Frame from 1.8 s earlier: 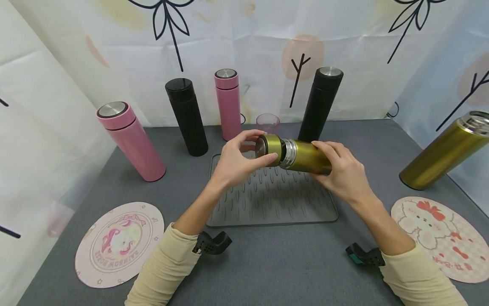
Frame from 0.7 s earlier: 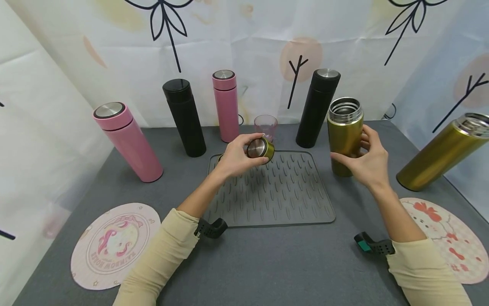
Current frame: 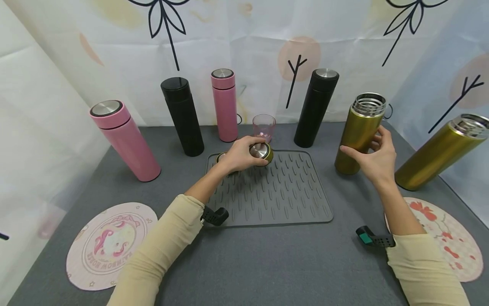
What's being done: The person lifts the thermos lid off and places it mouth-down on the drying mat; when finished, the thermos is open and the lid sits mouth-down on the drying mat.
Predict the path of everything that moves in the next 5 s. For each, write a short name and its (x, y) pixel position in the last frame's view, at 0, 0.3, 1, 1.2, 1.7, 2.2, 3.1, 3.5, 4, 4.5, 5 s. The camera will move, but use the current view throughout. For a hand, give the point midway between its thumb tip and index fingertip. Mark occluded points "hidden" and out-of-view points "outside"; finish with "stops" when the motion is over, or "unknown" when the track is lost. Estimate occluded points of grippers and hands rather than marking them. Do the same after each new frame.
gold thermos body: (359, 134) (368, 134) (378, 135) stops
left hand: (266, 151) (267, 155) (267, 158) (267, 158) (267, 158) (267, 157) (267, 154) (256, 143) (257, 147) (261, 155) (266, 163)
right hand: (359, 134) (366, 133) (379, 134) (381, 135) (383, 135) (392, 130) (381, 125) (357, 134) (340, 135) (329, 123) (322, 104)

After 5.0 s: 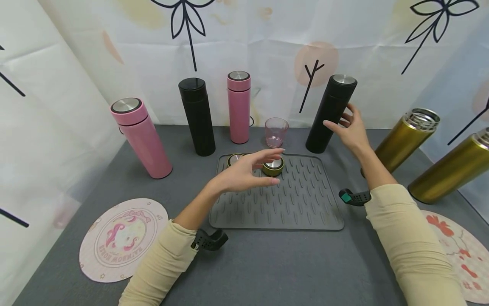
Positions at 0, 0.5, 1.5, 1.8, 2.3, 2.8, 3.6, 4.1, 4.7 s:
black thermos body: (328, 120) (328, 121) (322, 136) (309, 147) (307, 160) (308, 158) (311, 155) (309, 162) (310, 160)
black thermos lid with steel top: (342, 85) (342, 87) (302, 121) (283, 138) (270, 159) (273, 159) stops
left hand: (279, 166) (275, 157) (269, 146) (272, 147) (276, 161) (280, 163) (277, 155) (279, 164) (281, 160)
right hand: (337, 110) (330, 112) (317, 136) (307, 147) (298, 161) (300, 159) (303, 155) (302, 162) (303, 161)

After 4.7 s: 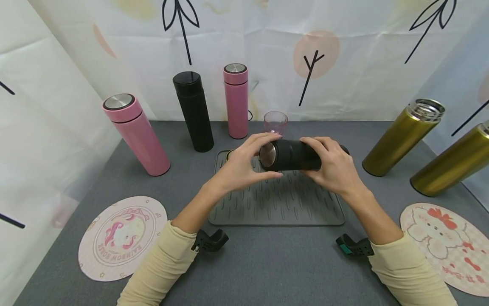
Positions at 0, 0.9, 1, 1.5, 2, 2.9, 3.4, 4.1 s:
black thermos body: (309, 156) (309, 157) (309, 157) (308, 157) (309, 158) (308, 156) (312, 150) (329, 130)
black thermos lid with steel top: (272, 155) (271, 157) (271, 157) (270, 154) (272, 154) (271, 151) (263, 146) (270, 152)
left hand: (279, 156) (277, 158) (276, 160) (274, 155) (275, 155) (272, 152) (265, 146) (271, 151)
right hand: (302, 156) (301, 158) (300, 158) (301, 159) (301, 160) (302, 158) (311, 152) (328, 136)

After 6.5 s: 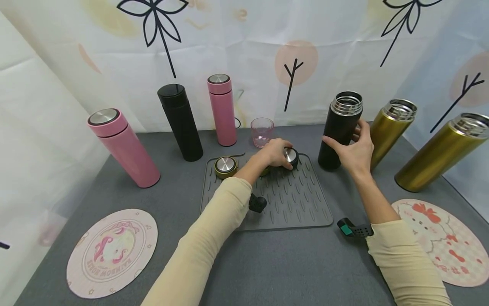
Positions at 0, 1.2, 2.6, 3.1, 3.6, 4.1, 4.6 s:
black thermos body: (339, 132) (334, 116) (329, 113) stops
left hand: (293, 156) (295, 158) (289, 144) (248, 118) (223, 111) (220, 105) (222, 106)
right hand: (339, 126) (335, 106) (340, 109) (323, 117) (304, 121) (272, 127) (258, 126)

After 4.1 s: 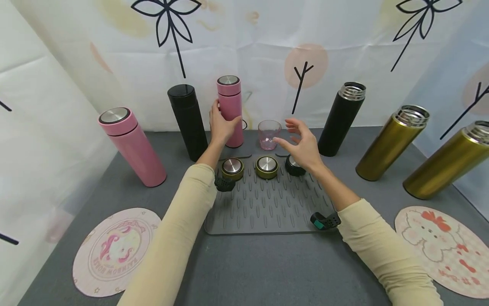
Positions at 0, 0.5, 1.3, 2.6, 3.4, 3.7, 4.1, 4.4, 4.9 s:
pink thermos body: (232, 118) (232, 119) (251, 120) (244, 149) (238, 144) stops
pink thermos lid with steel top: (228, 84) (231, 85) (269, 105) (289, 142) (284, 143) stops
left hand: (228, 106) (231, 107) (251, 117) (256, 147) stops
right hand: (281, 129) (267, 128) (279, 109) (289, 142) (284, 137) (283, 141) (283, 147) (284, 136) (286, 151)

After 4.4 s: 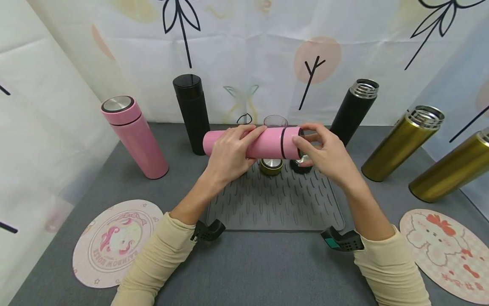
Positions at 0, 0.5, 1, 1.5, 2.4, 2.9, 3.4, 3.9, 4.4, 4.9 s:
pink thermos body: (245, 143) (247, 142) (246, 144) (248, 142) (253, 135) (251, 125) (246, 118) (241, 113) (237, 118) (237, 116)
pink thermos lid with steel top: (293, 143) (296, 143) (295, 145) (298, 142) (306, 137) (303, 142) (287, 152) (269, 165) (253, 179) (240, 189)
left hand: (259, 143) (261, 142) (260, 143) (260, 142) (252, 137) (246, 129) (243, 121) (239, 117) (235, 112) (235, 109)
right hand: (294, 133) (296, 149) (295, 135) (295, 142) (307, 137) (300, 140) (282, 150) (263, 164) (245, 180) (232, 190)

